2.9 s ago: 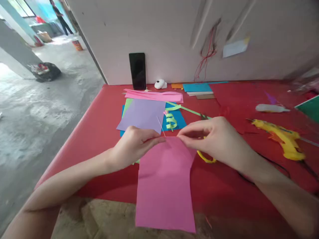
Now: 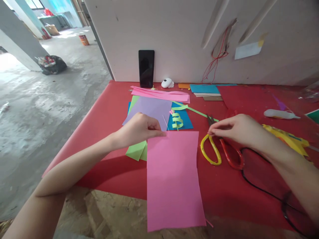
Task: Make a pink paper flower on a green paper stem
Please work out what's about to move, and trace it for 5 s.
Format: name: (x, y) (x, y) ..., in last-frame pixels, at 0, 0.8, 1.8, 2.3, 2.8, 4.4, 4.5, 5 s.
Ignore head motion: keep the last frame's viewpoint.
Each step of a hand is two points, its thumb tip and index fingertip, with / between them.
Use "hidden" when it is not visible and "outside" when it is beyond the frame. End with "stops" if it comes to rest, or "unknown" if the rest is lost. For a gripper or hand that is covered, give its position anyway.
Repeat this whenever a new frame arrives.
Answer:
pink paper sheet: (174, 179) (181, 188) (176, 189) (171, 184) (178, 196) (188, 179) (176, 179) (174, 179)
left hand: (167, 135)/(159, 139) (169, 139)/(158, 145) (171, 146)/(164, 147) (167, 138)/(158, 143) (178, 152)/(166, 154) (169, 133)/(167, 135) (167, 135)/(164, 138) (168, 137)/(162, 139)
right hand: (205, 132)/(208, 135) (176, 139)/(175, 146) (180, 142)/(176, 147) (197, 139)/(197, 144) (181, 148)/(176, 155) (175, 129)/(176, 125) (183, 123)/(176, 130) (170, 133)/(167, 137)

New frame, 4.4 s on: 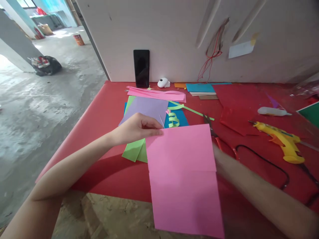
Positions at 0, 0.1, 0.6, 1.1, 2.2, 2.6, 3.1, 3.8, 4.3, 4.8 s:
pink paper sheet: (184, 178) (172, 178) (170, 179) (165, 176) (191, 147) (194, 158) (179, 163) (172, 181) (181, 164) (184, 171)
left hand: (164, 133)/(162, 135) (162, 135)/(160, 138) (164, 136)/(157, 139) (161, 129)/(155, 132) (152, 114)/(160, 118) (152, 113)/(159, 97) (169, 142)/(172, 118) (168, 139)/(146, 146) (165, 130)/(149, 140) (171, 137)/(154, 144)
right hand: (170, 129)/(172, 125) (179, 122)/(172, 129) (166, 133)/(163, 137) (198, 135)/(198, 137) (192, 144)/(182, 129) (186, 133)/(184, 134) (171, 133)/(170, 132) (168, 132)/(167, 143) (181, 119)/(178, 121) (165, 130)/(161, 136)

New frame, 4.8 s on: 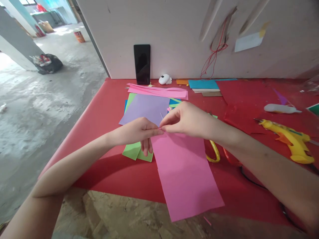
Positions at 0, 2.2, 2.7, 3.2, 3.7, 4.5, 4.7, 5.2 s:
pink paper sheet: (185, 171) (188, 167) (173, 164) (168, 168) (167, 170) (152, 84) (154, 95) (126, 82)
left hand: (172, 136)/(155, 143) (161, 120)/(155, 124) (158, 126)/(151, 129) (160, 124)/(154, 133) (158, 127)/(153, 134) (167, 131)/(166, 118) (160, 112)/(154, 121) (143, 97)/(137, 110)
right hand: (166, 128)/(162, 134) (184, 107)/(178, 111) (164, 121)/(161, 127) (178, 123)/(177, 129) (195, 127)/(195, 130) (188, 101)/(188, 100) (176, 113)/(175, 107) (190, 128)/(198, 137)

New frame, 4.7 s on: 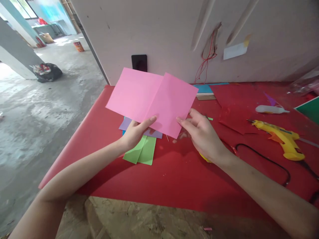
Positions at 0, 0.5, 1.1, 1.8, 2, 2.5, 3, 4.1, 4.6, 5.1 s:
pink paper sheet: (152, 101) (126, 90) (125, 86) (117, 79) (115, 78) (119, 88) (132, 95) (139, 82) (141, 80) (141, 80)
scissors with red and yellow handles: (212, 146) (212, 146) (212, 146) (212, 146) (212, 146) (214, 137) (228, 140) hidden hidden hidden
curly green paper stem with small pink flower: (168, 120) (168, 120) (173, 120) (166, 107) (160, 103) stops
left hand: (157, 117)/(152, 125) (141, 103)/(136, 116) (139, 100)/(133, 114) (131, 93)/(128, 108) (130, 92)/(128, 109) (138, 98)/(136, 113) (139, 100)/(138, 115) (144, 85)/(145, 96) stops
right hand: (172, 117)/(171, 111) (187, 131)/(194, 139) (173, 122)/(175, 120) (162, 101)/(164, 99) (177, 105)/(179, 97) (209, 145)/(212, 137) (219, 136)/(215, 131) unknown

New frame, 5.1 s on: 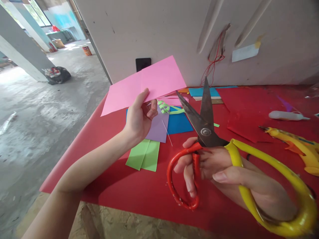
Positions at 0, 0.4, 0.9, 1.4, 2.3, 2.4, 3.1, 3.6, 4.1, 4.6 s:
pink paper sheet: (143, 85) (143, 82) (148, 90) (149, 86) (150, 91) (145, 95) (153, 95) (152, 96) (151, 96) (132, 62)
left hand: (147, 90)/(149, 103) (155, 94)/(160, 120) (171, 109)/(175, 140) (172, 109)/(176, 144) (176, 115)/(174, 145) (175, 113)/(173, 144) (174, 114)/(171, 144) (174, 117)/(175, 147) (176, 117)/(175, 148) (139, 82)/(136, 94)

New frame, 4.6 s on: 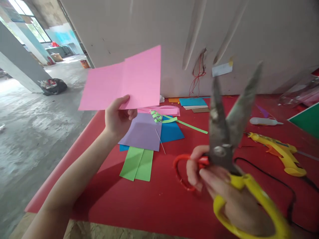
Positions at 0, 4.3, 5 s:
pink paper sheet: (123, 82) (131, 98) (131, 105)
scissors with red and yellow handles: (224, 161) hidden (214, 164)
left hand: (130, 97)/(127, 109) (155, 117)/(159, 141) (160, 130)/(166, 155)

